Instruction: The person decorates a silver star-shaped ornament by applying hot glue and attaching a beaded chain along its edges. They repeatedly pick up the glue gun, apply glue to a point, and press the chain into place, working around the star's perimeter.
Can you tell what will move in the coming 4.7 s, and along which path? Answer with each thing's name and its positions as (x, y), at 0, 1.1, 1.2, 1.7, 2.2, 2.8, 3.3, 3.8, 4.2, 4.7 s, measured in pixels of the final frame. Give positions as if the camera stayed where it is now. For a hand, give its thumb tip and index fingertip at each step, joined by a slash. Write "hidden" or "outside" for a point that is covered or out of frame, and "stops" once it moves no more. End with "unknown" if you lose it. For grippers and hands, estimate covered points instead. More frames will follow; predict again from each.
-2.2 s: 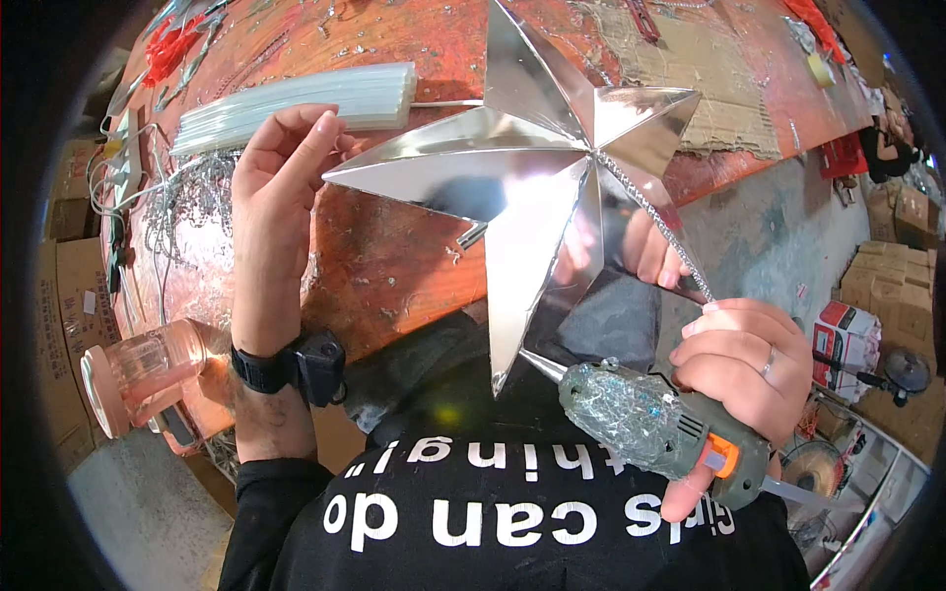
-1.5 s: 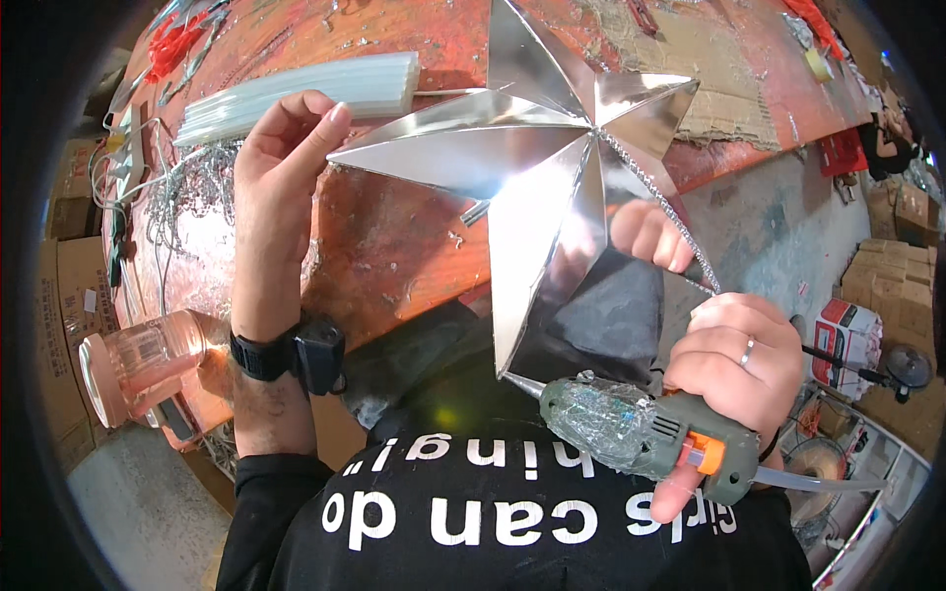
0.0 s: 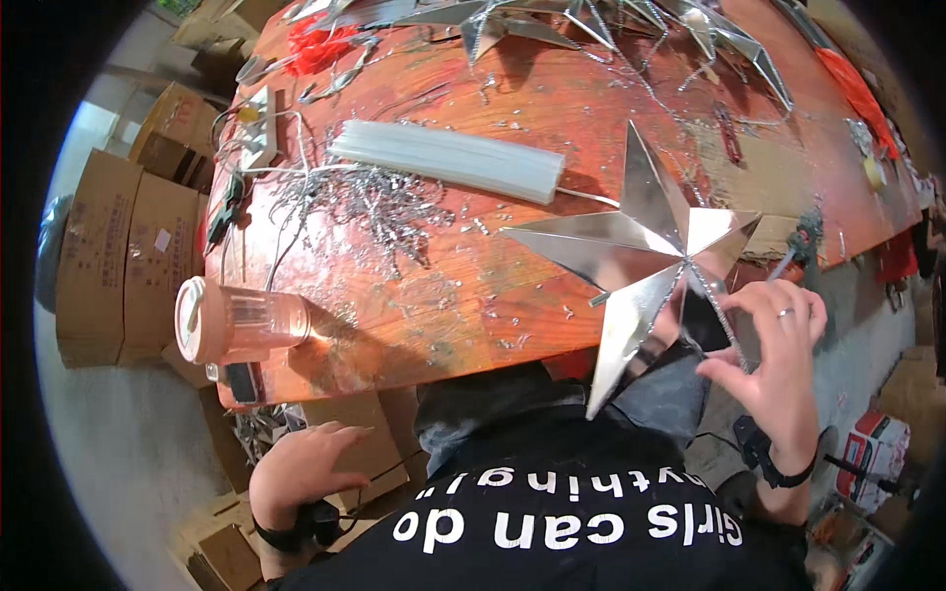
silver star ornament: (683, 260) (692, 238) (692, 238) (692, 238) (647, 228) (686, 229) stops
silver beaded chain: hidden (321, 88) (550, 161) (648, 326) (786, 441) (779, 394) (802, 355) (767, 355) (775, 369) (753, 335)
left hand: (364, 460)/(363, 435) (211, 60)/(257, 33) (461, 152)/(459, 110) (612, 341)/(617, 243) (543, 221)/(563, 170) (708, 349)/(731, 280) (781, 364)/(763, 328) (736, 350)/(718, 354) (734, 324)/(730, 300) (723, 322)/(711, 329)
right hand: (709, 361)/(740, 303) (866, 406)/(884, 362) (822, 437)/(855, 355) (723, 369)/(689, 368) (799, 462)/(788, 448) (799, 406)/(791, 400) (801, 387)/(794, 382) (797, 371)/(795, 371) (780, 375)/(781, 371) (783, 355)/(781, 351)

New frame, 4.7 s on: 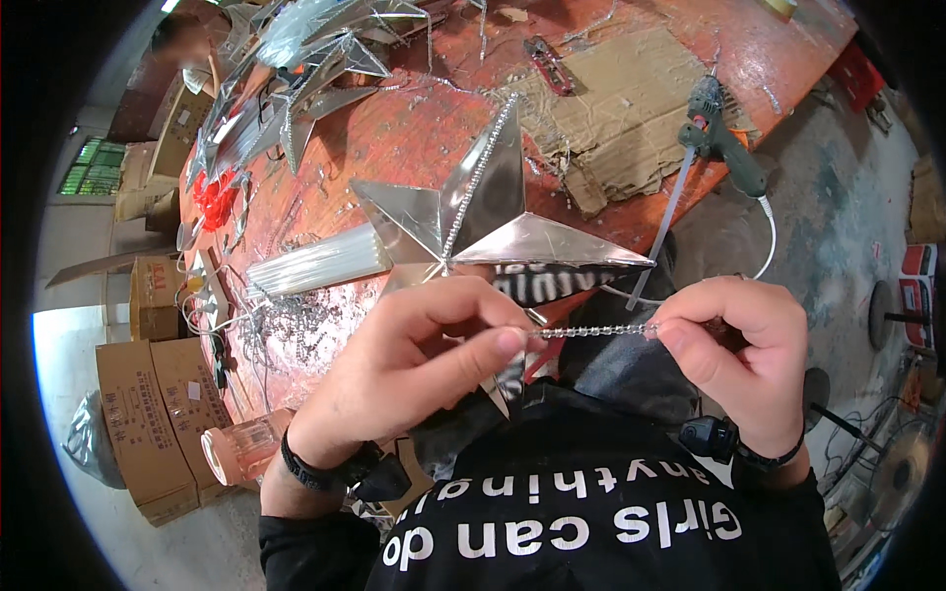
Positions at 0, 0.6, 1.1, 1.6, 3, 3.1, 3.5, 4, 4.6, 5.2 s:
silver beaded chain: (594, 331) (551, 319) (542, 269) (539, 264) (564, 263) (561, 264) (560, 264) (558, 262) (546, 262) (549, 261)
left hand: (523, 343)/(530, 347) (473, 337)/(457, 330) (444, 270)/(430, 270) (435, 264)/(428, 255) (447, 305)/(450, 266) (448, 306)/(449, 266) (446, 300)/(450, 265) (448, 297)/(454, 264) (448, 295)/(453, 263) (440, 307)/(446, 261)
right hand: (665, 333)/(662, 327) (633, 315)/(635, 311) (654, 286)/(644, 270) (655, 275)/(649, 261) (679, 262)/(687, 257) (677, 262)/(685, 257) (671, 264)/(681, 257) (666, 261)/(672, 256) (629, 260)/(631, 217) (722, 171)/(730, 143)

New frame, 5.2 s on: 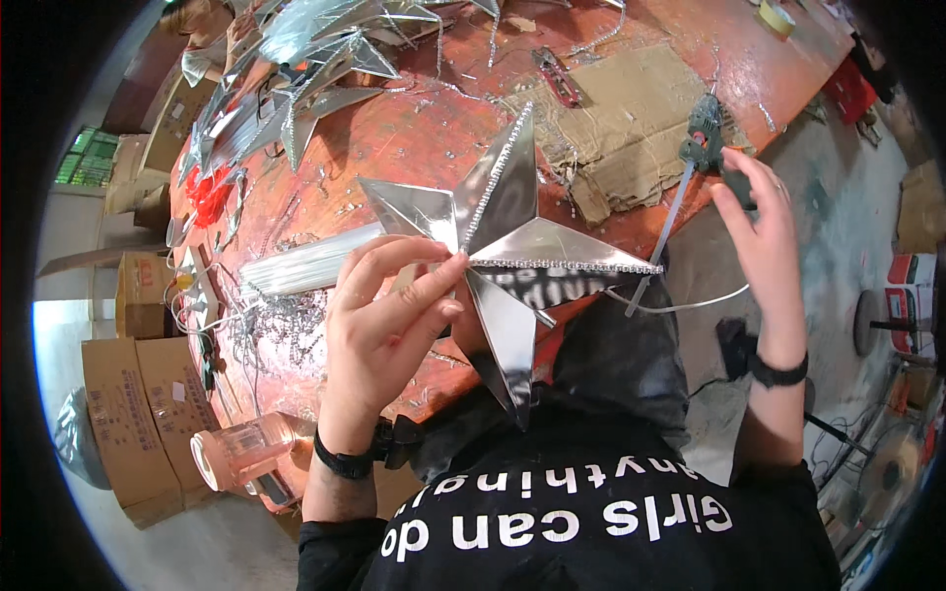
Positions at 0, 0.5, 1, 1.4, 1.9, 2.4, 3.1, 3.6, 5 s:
green hot glue gun: (711, 145) (734, 137) (645, 263) (564, 307) (577, 305) (589, 366) (593, 403) (607, 431) (693, 133)
left hand: (449, 309)/(459, 263) (217, 308)/(218, 286) (267, 305)/(279, 301) (291, 300)/(294, 305) (297, 297)/(296, 288) (289, 300)/(295, 300) (284, 297)/(286, 291) (285, 295)/(288, 288) (309, 294)/(304, 284)
right hand: (722, 186)/(729, 159) (756, 167)/(754, 129) (730, 309)/(718, 214) (628, 433)/(654, 264) (629, 431)/(659, 274) (635, 510)/(663, 312) (627, 519)/(663, 350) (628, 534)/(666, 385) (711, 152)/(717, 118)

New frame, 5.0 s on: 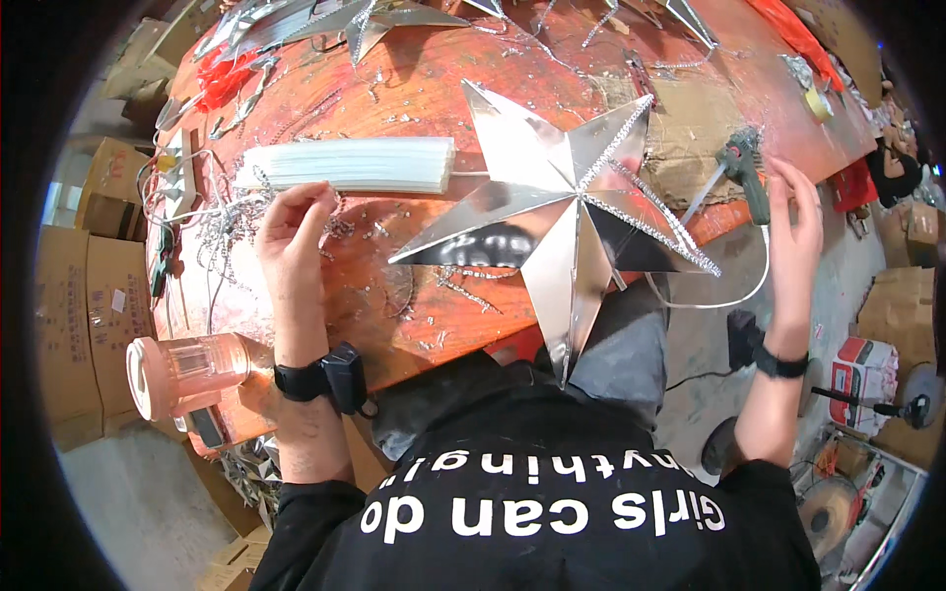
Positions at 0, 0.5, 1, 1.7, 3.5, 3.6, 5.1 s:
silver star ornament: (578, 194) (592, 191) (602, 190) stops
silver beaded chain: hidden hidden hidden hidden (539, 349) (546, 333) (684, 335)
left hand: (323, 198)/(321, 185) (343, 204)/(335, 202) (355, 207)/(346, 181) (306, 388)/(301, 366) (419, 338)/(426, 333) (412, 326)/(417, 324) (601, 343)/(604, 324)
right hand: (757, 190)/(766, 166) (686, 213)/(676, 155) (632, 440)/(641, 420) (513, 365)/(488, 326) (631, 367)/(638, 355) (648, 349)/(655, 339) (745, 320)/(716, 357)

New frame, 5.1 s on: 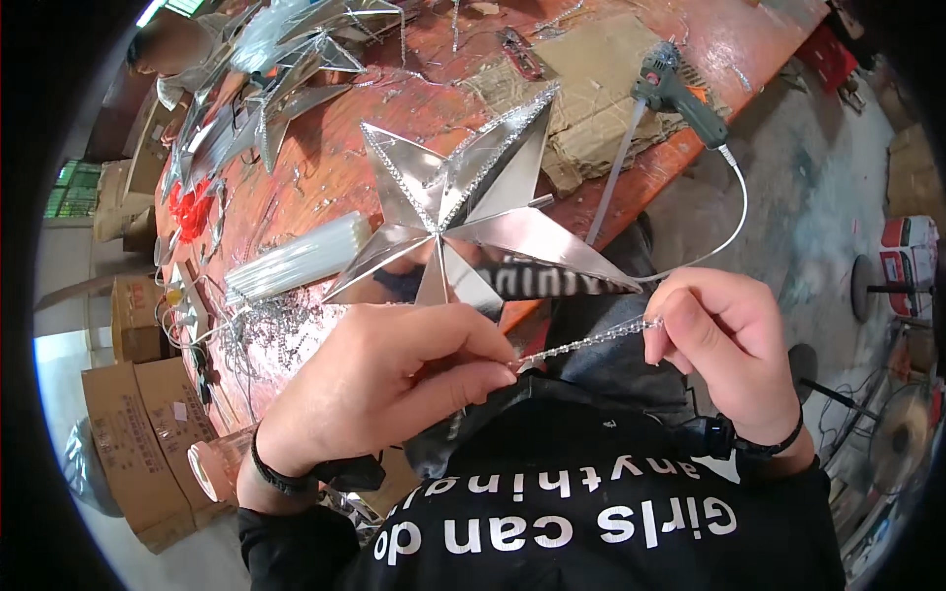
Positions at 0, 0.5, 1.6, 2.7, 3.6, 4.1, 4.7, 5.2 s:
silver star ornament: (438, 233) (438, 233) (438, 233) (459, 226) stops
silver beaded chain: (588, 341) (568, 299) (561, 282) (557, 273) (543, 263) stops
left hand: (492, 375)/(495, 354) (449, 307)/(427, 306) (430, 243)/(406, 143) (433, 287)/(448, 237) stops
right hand: (663, 301)/(651, 349) (692, 276)/(681, 321) (667, 321)/(673, 333) (651, 316)/(664, 324) (645, 289)/(652, 304) (643, 290)/(641, 293) (647, 286)/(633, 297) (660, 288)/(665, 276)

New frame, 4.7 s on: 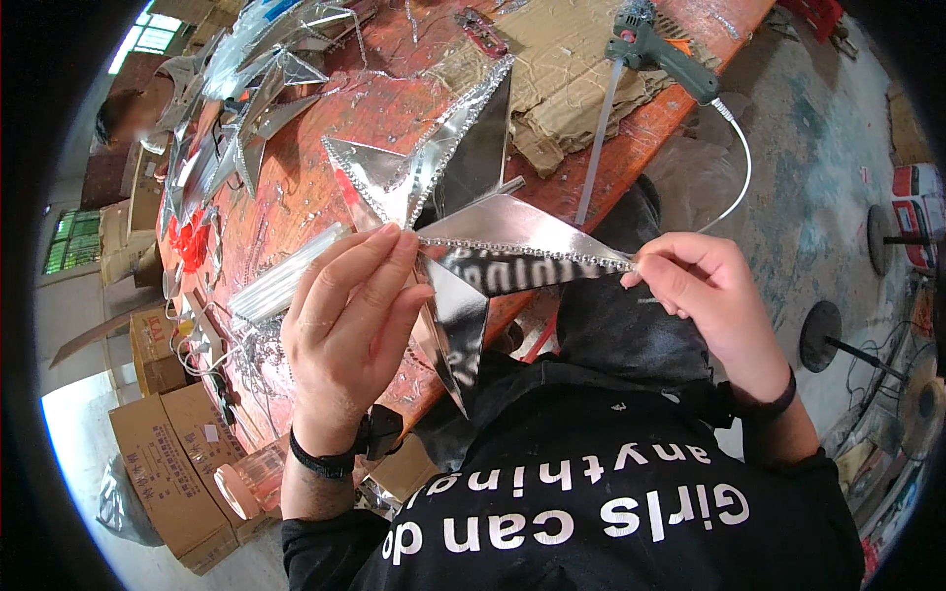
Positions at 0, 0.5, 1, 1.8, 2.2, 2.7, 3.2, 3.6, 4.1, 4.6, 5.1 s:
silver beaded chain: (526, 253) (530, 251) (529, 249) (530, 251) (528, 250) (521, 248) (515, 244) (516, 242) (514, 245) (517, 243) (449, 230)
left hand: (420, 290)/(410, 242) (421, 289)/(411, 241) (417, 287)/(411, 241) (421, 286)/(411, 239) (421, 286)/(413, 237) (424, 283)/(414, 238) (429, 284)/(416, 239) (430, 284)/(413, 237) (430, 284)/(410, 236) (338, 250)/(272, 193) (362, 290)/(305, 222)
right hand: (646, 264)/(633, 277) (661, 266)/(663, 253) (647, 265)/(646, 258) (730, 207)/(734, 231) (767, 226)/(776, 194) (648, 259)/(618, 224) (607, 278)/(559, 251) (635, 275)/(586, 249) (626, 265)/(613, 217) (725, 227)/(726, 198) (477, 232)/(443, 139)

